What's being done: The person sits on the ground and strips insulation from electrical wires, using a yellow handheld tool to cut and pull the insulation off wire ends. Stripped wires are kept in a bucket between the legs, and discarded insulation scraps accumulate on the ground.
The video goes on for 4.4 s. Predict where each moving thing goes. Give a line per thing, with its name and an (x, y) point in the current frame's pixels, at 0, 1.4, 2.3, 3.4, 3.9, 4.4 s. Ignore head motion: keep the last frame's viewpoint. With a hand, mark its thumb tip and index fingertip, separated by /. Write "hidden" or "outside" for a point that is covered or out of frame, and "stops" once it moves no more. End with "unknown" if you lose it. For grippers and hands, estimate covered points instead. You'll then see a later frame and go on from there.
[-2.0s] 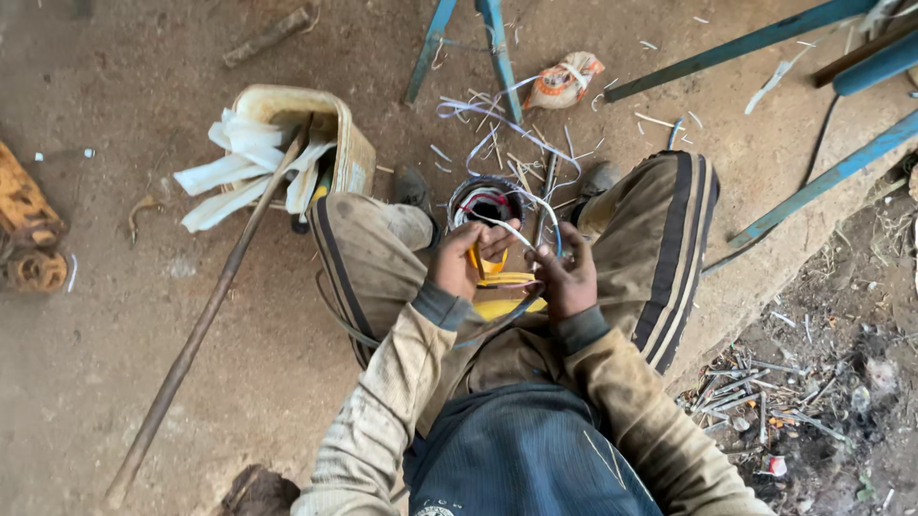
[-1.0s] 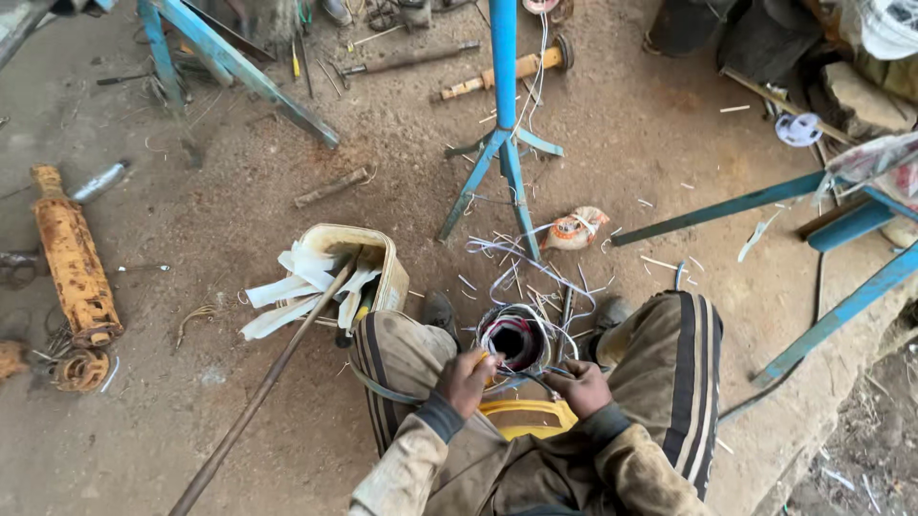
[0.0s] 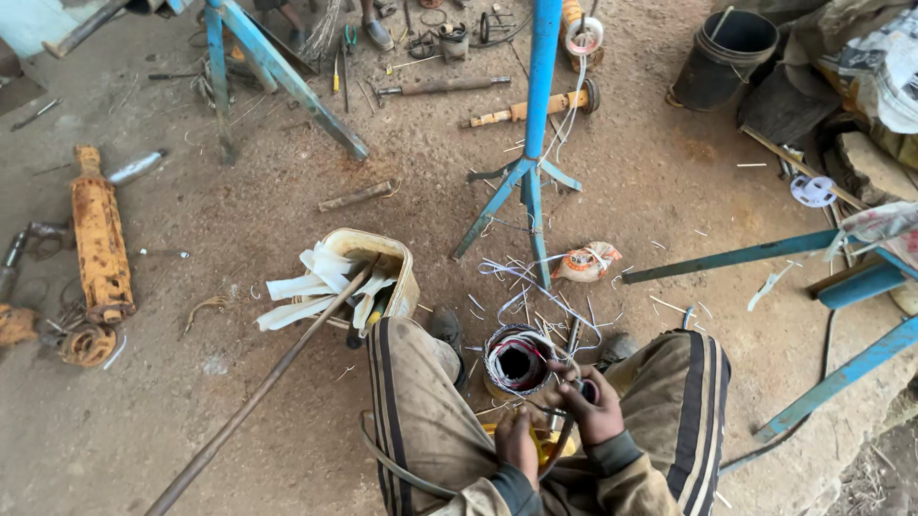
yellow-backed strip of insulating tape: hidden (545, 409) (559, 402) (549, 371) (537, 386) (526, 399)
grey multi-core electrical cable: (430, 487) outside outside outside (526, 503) (556, 476)
left hand: (522, 401)/(533, 407) (543, 406)/(539, 402) (562, 398)/(569, 395) (546, 381)/(541, 379) (533, 372)/(520, 374) (530, 377)/(524, 381)
right hand: (565, 384)/(569, 378) (571, 393)/(567, 394) (585, 398)/(574, 387) (559, 403)/(555, 400) (539, 401)/(531, 384) (551, 391)/(551, 386)

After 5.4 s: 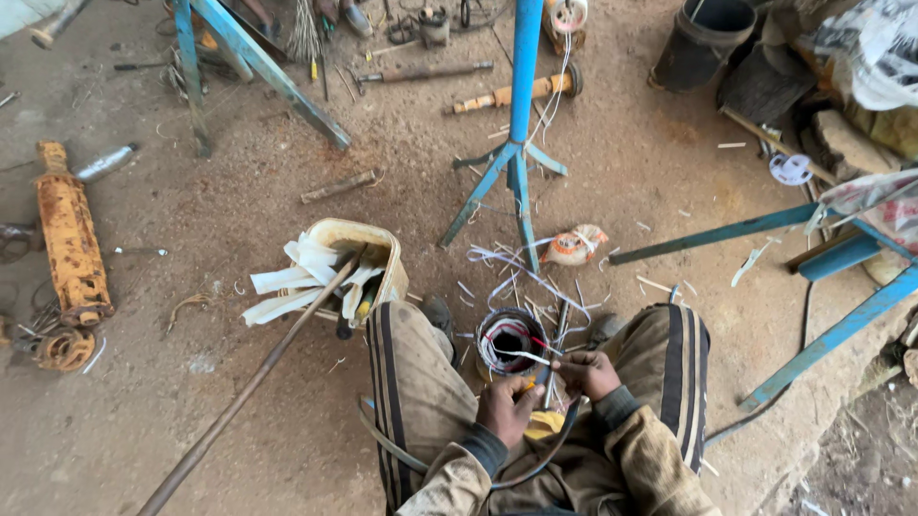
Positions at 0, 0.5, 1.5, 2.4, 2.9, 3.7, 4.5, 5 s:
yellow-backed strip of insulating tape: (529, 387) (516, 406) (499, 368) (518, 381) (508, 380) (514, 381) hidden hidden
grey multi-core electrical cable: (499, 484) (480, 499) (472, 472) (483, 478) (485, 470) (486, 472) (466, 487) (468, 477)
left hand: (541, 388)/(535, 389) (520, 400)/(524, 403) (525, 330)/(519, 339) (539, 389)/(536, 370) (520, 382)/(508, 385) (522, 379)/(522, 389) (517, 362)/(519, 363) (518, 342)/(516, 356)
right hand: (549, 358)/(548, 366) (545, 381)/(541, 384) (533, 369)/(530, 359) (531, 371)/(528, 377) (534, 364)/(532, 366) (537, 363)/(530, 363) (535, 382)/(535, 384) (530, 384)/(523, 370)

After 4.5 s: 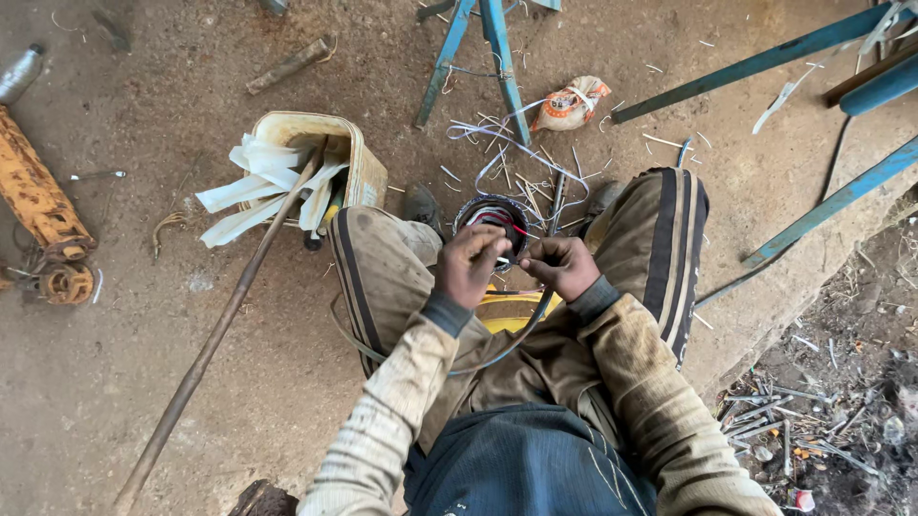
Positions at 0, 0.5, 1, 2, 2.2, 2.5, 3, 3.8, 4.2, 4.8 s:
yellow-backed strip of insulating tape: hidden hidden (505, 266) (517, 252) (519, 249) (523, 244) (489, 281) (502, 280) (509, 280) (504, 244)
left hand: (502, 248)/(504, 248) (505, 223)/(504, 238) (498, 254)/(497, 260) (510, 239)/(507, 248) (497, 227)/(499, 244) (433, 219)/(471, 231) (502, 268)/(500, 273) (481, 225)/(488, 242) (510, 285)/(505, 280) (501, 231)/(504, 245)
right hand: (525, 265)/(526, 266) (518, 269)/(508, 256) (518, 264)/(516, 270) (517, 275)/(524, 267) (513, 269)/(508, 257) (512, 264)/(512, 266) (522, 258)/(524, 263) (517, 267)/(516, 265) (518, 266)/(514, 273) (515, 271)/(514, 248)

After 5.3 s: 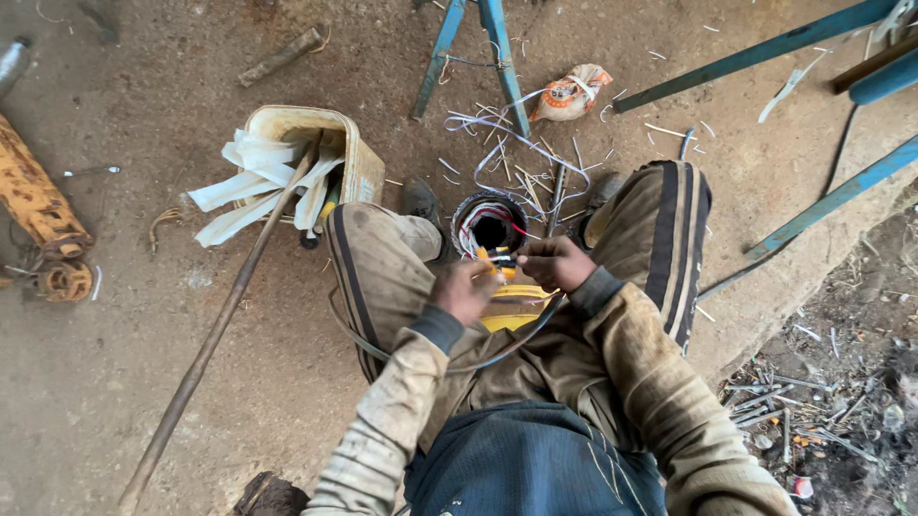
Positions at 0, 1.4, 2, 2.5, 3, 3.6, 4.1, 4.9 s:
yellow-backed strip of insulating tape: (489, 264) (499, 271) (484, 272) (508, 227) (488, 232) (512, 268) (510, 258) (516, 246)
grey multi-core electrical cable: (462, 370) (477, 365) (479, 364) (483, 365) (484, 364) (476, 362) (474, 375) (477, 367)
left hand: (503, 266)/(494, 256) (513, 268)/(504, 253) (482, 275)/(486, 289) (502, 227)/(510, 227) (453, 202)/(498, 218) (505, 254)/(521, 231) (506, 250)/(511, 243) (512, 234)/(523, 235)
right hand: (518, 258)/(513, 263) (517, 255)/(518, 262) (524, 251)/(520, 248) (528, 263)/(528, 258) (531, 274)/(524, 260) (528, 253)/(528, 260) (538, 256)/(536, 256) (529, 274)/(521, 261)

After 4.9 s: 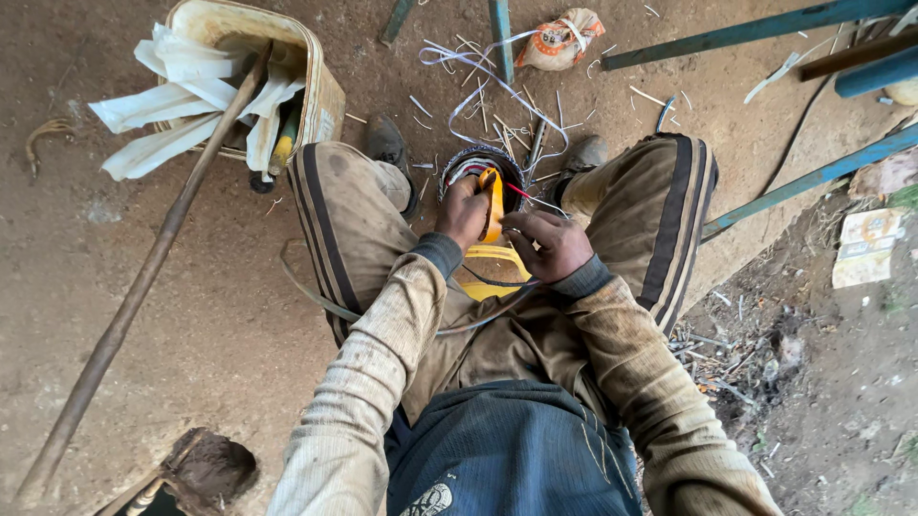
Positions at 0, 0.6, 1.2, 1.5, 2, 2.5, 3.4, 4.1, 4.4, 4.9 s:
yellow-backed strip of insulating tape: (492, 201) (497, 193) (507, 213) (505, 229) (505, 190) (486, 147) (486, 212) (510, 235) (506, 231) (516, 223)
left hand: (490, 188)/(501, 190) (490, 162)/(489, 189) (504, 211)/(522, 170) (496, 211)/(525, 187) (493, 186)/(494, 185) (501, 180)/(503, 188) (498, 197)/(502, 194) (489, 184)/(492, 167) (492, 212)/(513, 184) (498, 208)/(518, 191)
right hand: (512, 235)/(506, 220) (513, 234)/(508, 215) (532, 222)/(529, 226) (533, 212)/(531, 219) (526, 210)/(528, 219) (517, 225)/(512, 211) (525, 210)/(522, 213) (523, 215)/(520, 207) (524, 213)/(530, 217) (528, 206)/(536, 209)

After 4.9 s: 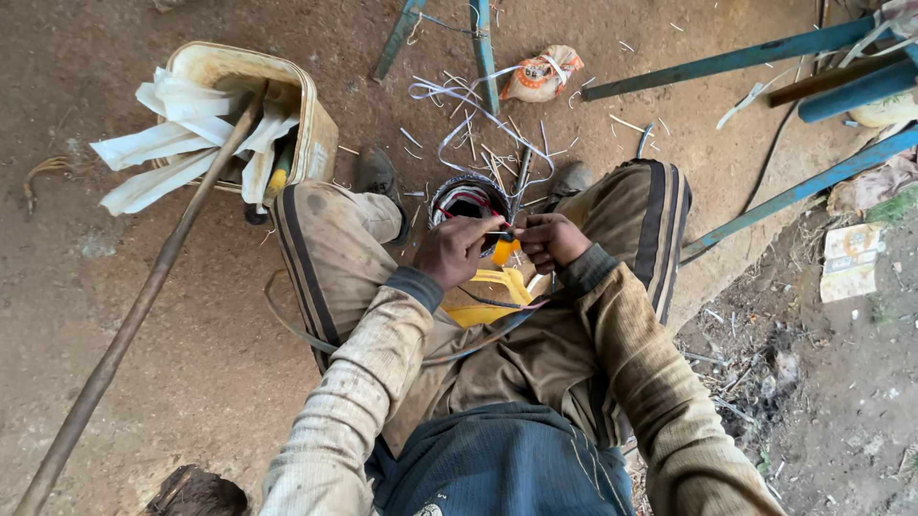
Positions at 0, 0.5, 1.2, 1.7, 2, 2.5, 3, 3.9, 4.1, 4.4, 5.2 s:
yellow-backed strip of insulating tape: (503, 249) (502, 244) (481, 211) (476, 233) (485, 244) (482, 238) (468, 201) (477, 225) (473, 224) (478, 239) (469, 219)
grey multi-core electrical cable: (448, 358) (441, 349) (437, 339) (426, 343) (439, 341) (434, 342) stops
left hand: (486, 235)/(503, 219) (489, 228)/(497, 217) (489, 198)/(487, 206) (458, 188)/(459, 166) (471, 234)/(497, 206) (482, 224)/(493, 213) (481, 207)/(484, 210) (472, 200)/(478, 178) (465, 196)/(462, 169) (468, 229)/(488, 205) (479, 208)/(478, 212)
right hand: (516, 232)/(523, 235) (511, 221)/(512, 223) (500, 230)/(494, 222) (493, 233)/(489, 234) (492, 229)/(497, 235) (496, 217)/(493, 220) (492, 223)/(491, 207) (488, 222)/(489, 228) (488, 223)/(492, 230) (488, 224)/(491, 231) (491, 214)/(488, 221)

